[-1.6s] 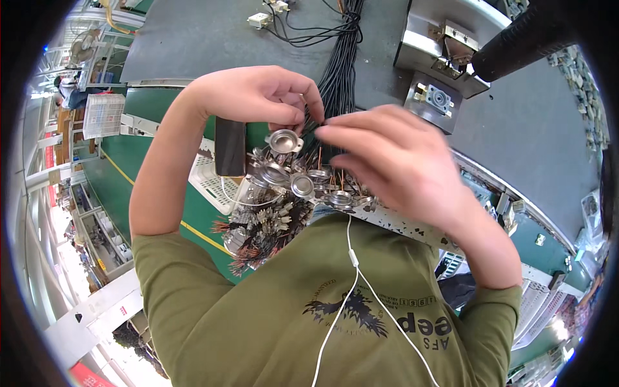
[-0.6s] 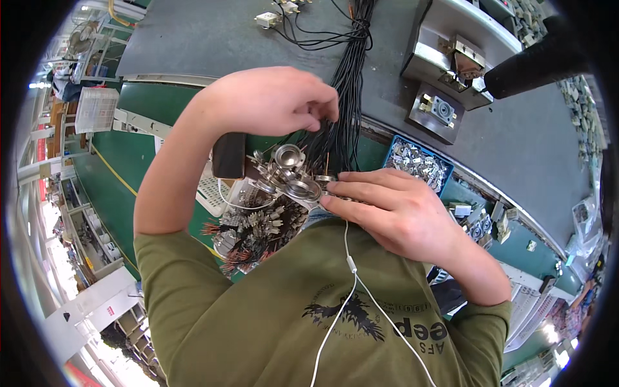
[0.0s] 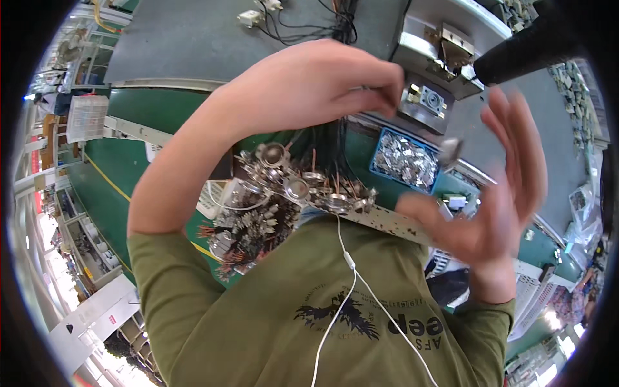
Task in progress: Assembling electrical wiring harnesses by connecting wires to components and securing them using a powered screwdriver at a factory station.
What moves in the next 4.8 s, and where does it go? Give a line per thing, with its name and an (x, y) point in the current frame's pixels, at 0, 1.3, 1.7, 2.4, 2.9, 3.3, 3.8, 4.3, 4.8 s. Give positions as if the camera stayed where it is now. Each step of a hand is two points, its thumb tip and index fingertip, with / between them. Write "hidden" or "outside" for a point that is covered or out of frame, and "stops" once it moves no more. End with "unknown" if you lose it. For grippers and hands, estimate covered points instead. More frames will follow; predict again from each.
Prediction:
round metal cap with black lead: (450, 152) (469, 122) (476, 117) (436, 138) (420, 158) (404, 163) (429, 103) stops
black powered screwdriver: (522, 52) (522, 52) (522, 52) (522, 52) (522, 52) (522, 52) (522, 52) (554, 92) (552, 55)
left hand: (372, 105)/(389, 98) (419, 109)/(412, 99) (412, 114)/(423, 106) (413, 136)/(410, 116) (397, 160)/(424, 146) (387, 165)/(405, 149) (416, 110)/(429, 96) (417, 108)/(424, 92) (417, 111)/(427, 96)
right hand: (410, 186)/(433, 143) (461, 130)/(458, 104) (468, 123)/(458, 108) (436, 149)/(427, 123) (447, 133)/(452, 108) (441, 118)/(437, 101) unknown

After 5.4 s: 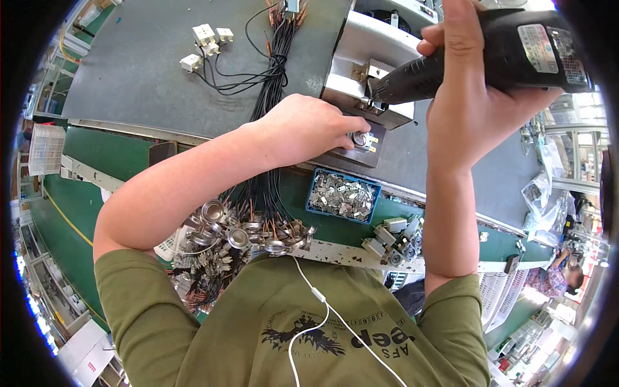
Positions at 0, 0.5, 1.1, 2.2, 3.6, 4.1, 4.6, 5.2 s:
black powered screwdriver: (484, 60) (485, 110) (467, 101) (444, 111) (482, 75) (453, 42) (466, 76) (450, 89)
small metal clip: hidden hidden hidden hidden hidden hidden (359, 124) (346, 133)
left hand: (346, 145)/(358, 131) (348, 144)/(357, 129) (346, 145)/(355, 126) (345, 141)/(359, 127) (349, 206)/(348, 195) (349, 173)/(355, 167) (347, 149)/(342, 137) (337, 145)/(333, 137)
right hand: (444, 11)/(485, 11) (471, 59)/(466, 44) (430, 61)/(445, 57) (413, 64)/(425, 51) (465, 24)/(484, 24) (426, 0)/outside (442, 23)/(477, 13) (401, 48)/(459, 31)

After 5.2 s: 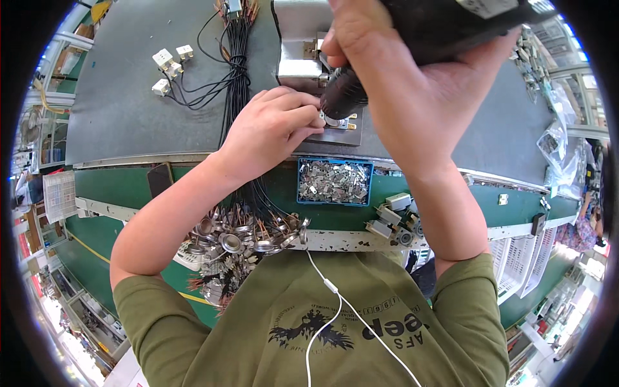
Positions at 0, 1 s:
black powered screwdriver: (411, 39) (336, 38)
left hand: (316, 130)/(310, 123) (320, 127)/(309, 106)
right hand: (304, 11)/outside (253, 53)/outside

